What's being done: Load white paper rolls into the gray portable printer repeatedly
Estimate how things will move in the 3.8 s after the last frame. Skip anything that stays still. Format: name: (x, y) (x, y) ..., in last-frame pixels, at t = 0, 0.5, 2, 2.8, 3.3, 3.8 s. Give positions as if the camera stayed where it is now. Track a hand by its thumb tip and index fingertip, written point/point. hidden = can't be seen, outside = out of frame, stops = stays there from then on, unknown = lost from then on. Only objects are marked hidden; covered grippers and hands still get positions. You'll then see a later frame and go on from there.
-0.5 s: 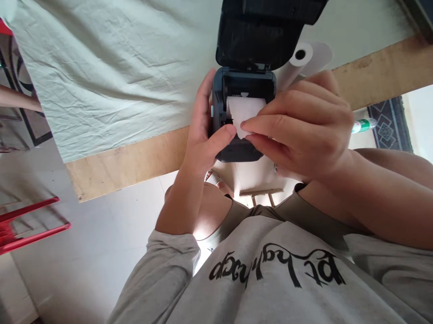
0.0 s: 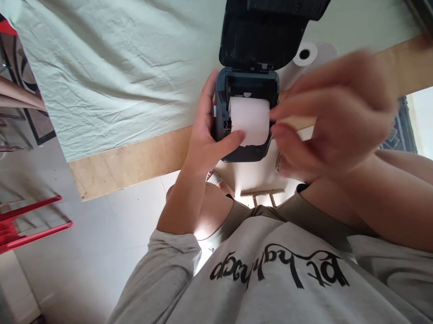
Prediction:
dark gray portable printer: (246, 110) (250, 111) (242, 105) (243, 109) (238, 105) (242, 104)
thin white paper roll with wide black core: (250, 117) (253, 140) (237, 131) (248, 112) (293, 82) (347, 45)
left hand: (245, 137)/(223, 73) (245, 143)/(223, 75) (208, 91)/(231, 97) (225, 99)/(240, 99) (219, 95)/(231, 93) (218, 96)/(234, 88)
right hand: (271, 137)/(269, 114) (311, 97)/(302, 81) (255, 124)/(292, 126) (256, 117)/(253, 95) unknown

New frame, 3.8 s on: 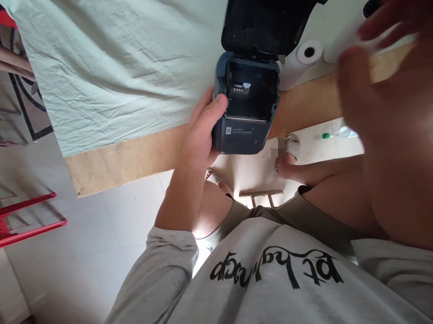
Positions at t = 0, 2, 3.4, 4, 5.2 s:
dark gray portable printer: (246, 99) (244, 102) (250, 104) (253, 106) (269, 111)
thick white paper roll with small core: (303, 59) (283, 72) (249, 136) (249, 133) (259, 132)
left hand: (222, 90)/(239, 83) (228, 100)/(238, 88) (242, 113)/(237, 74) (243, 105)/(244, 88) (266, 113)/(273, 101)

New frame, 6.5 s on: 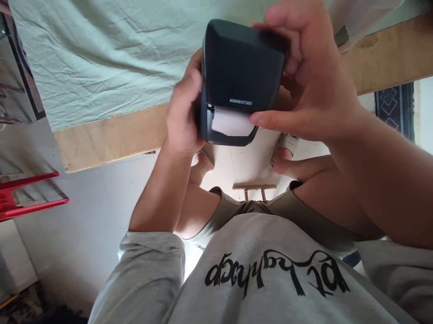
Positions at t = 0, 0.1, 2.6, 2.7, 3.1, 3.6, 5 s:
thin white paper roll with wide black core: (345, 16) (345, 16) outside outside (350, 14) (308, 40) (246, 117)
thick white paper roll with small core: (232, 122) (235, 122) (302, 50) stops
left hand: (193, 56)/(224, 63) (194, 50)/(234, 43) (225, 60)/(244, 59) (225, 60)/(245, 60) (225, 63)/(243, 54) (224, 62)/(244, 59) (240, 114)/(223, 31)

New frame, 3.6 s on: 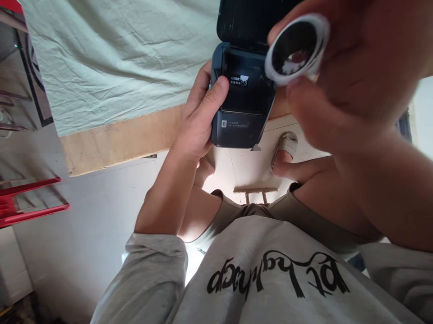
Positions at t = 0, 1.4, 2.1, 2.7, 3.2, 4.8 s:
thin white paper roll with wide black core: (298, 50) (244, 119) (239, 119) (232, 119) (243, 91) (337, 29)
left hand: (223, 69)/(241, 67) (239, 117)/(221, 43) (219, 74)/(231, 57) (212, 87)/(214, 100) (218, 73)/(237, 73) (220, 75)/(241, 74)
right hand: (292, 80)/(280, 16) (307, 57)/(298, 61) (253, 99)/(269, 117) (252, 119)/(280, 97) (313, 16)/(310, 30) (317, 70)/(341, 4)

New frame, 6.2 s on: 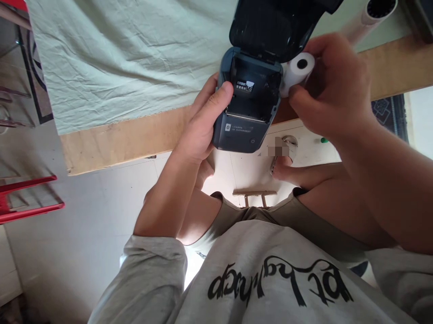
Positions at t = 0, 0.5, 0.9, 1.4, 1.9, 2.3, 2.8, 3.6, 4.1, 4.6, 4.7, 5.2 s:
dark gray portable printer: (249, 96) (246, 96) (245, 102) (246, 97) (249, 96) (248, 96) (247, 100) (250, 97) (239, 89) (231, 87) (231, 86) (236, 78)
thick white paper roll with small core: (296, 72) (328, 38) (260, 82) (250, 104) (251, 108) (247, 125) (244, 129) (246, 129) (234, 125) (235, 124) (234, 124) (235, 112)
left hand: (230, 76)/(248, 77) (230, 77)/(247, 78) (235, 83)/(250, 76) (232, 95)/(235, 55) (238, 123)/(235, 57) (236, 123)/(234, 57) (239, 95)/(238, 77) (238, 99)/(244, 81) (227, 93)/(226, 66) (200, 79)/(219, 57) (205, 80)/(223, 59) (209, 81)/(226, 61)
right hand: (296, 92)/(297, 56) (305, 87)/(329, 19) (260, 99)/(262, 80) (257, 128)/(250, 119) (308, 83)/(332, 25) (295, 80)/(289, 40) (254, 106)/(262, 66) (263, 102)/(256, 56) (251, 105)/(244, 53) (248, 114)/(236, 47) (249, 123)/(234, 46) (258, 114)/(259, 40)

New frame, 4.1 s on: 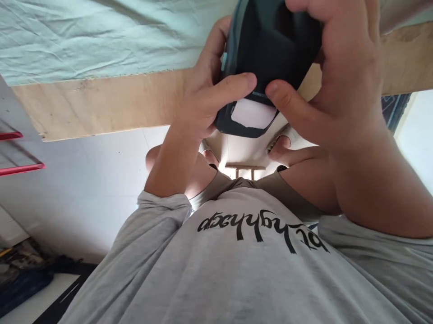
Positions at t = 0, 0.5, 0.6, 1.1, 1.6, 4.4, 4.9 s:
dark gray portable printer: (265, 63) (255, 57) (255, 54) (265, 45) (260, 56) (259, 59) (256, 59)
thin white paper roll with wide black core: (403, 14) (403, 14) (403, 14) (403, 14) (403, 14) (287, 26) (257, 68)
thick white paper roll with small core: (253, 113) (251, 108) (250, 108) (255, 96) (269, 62) outside outside
left hand: (253, 69)/(255, 21) (217, 36)/outside (222, 37)/(250, 3) (226, 40)/(257, 12) (244, 43)/(256, 10) (239, 50)/(250, 17) (248, 91)/outside
right hand: (277, 89)/(283, 2) (269, 99)/outside (267, 109)/outside (280, 101)/outside (306, 36)/(304, 8) (282, 68)/(299, 27) (260, 111)/(265, 96)

